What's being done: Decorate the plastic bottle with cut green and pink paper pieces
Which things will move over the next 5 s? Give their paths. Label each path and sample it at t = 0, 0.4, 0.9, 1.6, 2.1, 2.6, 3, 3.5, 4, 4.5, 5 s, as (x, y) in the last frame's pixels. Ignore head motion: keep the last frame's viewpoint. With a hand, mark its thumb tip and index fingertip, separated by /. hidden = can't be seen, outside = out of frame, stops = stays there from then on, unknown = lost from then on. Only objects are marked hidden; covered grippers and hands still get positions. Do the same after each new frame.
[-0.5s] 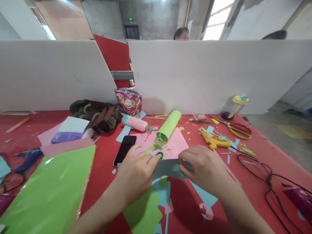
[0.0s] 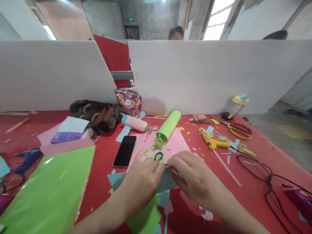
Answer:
light blue paper sheet: (166, 180) (165, 194) (161, 205) (167, 216) (165, 215) (162, 206) (163, 209) (169, 186) (170, 179) (176, 184) (170, 185)
left hand: (156, 168)/(162, 173) (159, 174)/(163, 179) (156, 173)/(158, 180) (167, 184)/(166, 193) (164, 184)/(166, 191) (159, 177)/(161, 182) (164, 179)/(164, 186) (164, 172)/(161, 180) (160, 167)/(159, 174) (158, 167)/(157, 174) (163, 172)/(162, 178)
right hand: (175, 167)/(170, 172) (176, 172)/(169, 166) (181, 172)/(177, 162) (176, 183)/(172, 170) (180, 182)/(174, 170) (189, 166)/(185, 157) (170, 178)/(162, 163) (179, 170)/(167, 158) (199, 162)/(187, 151) (208, 156)/(199, 150) (177, 168)/(164, 158)

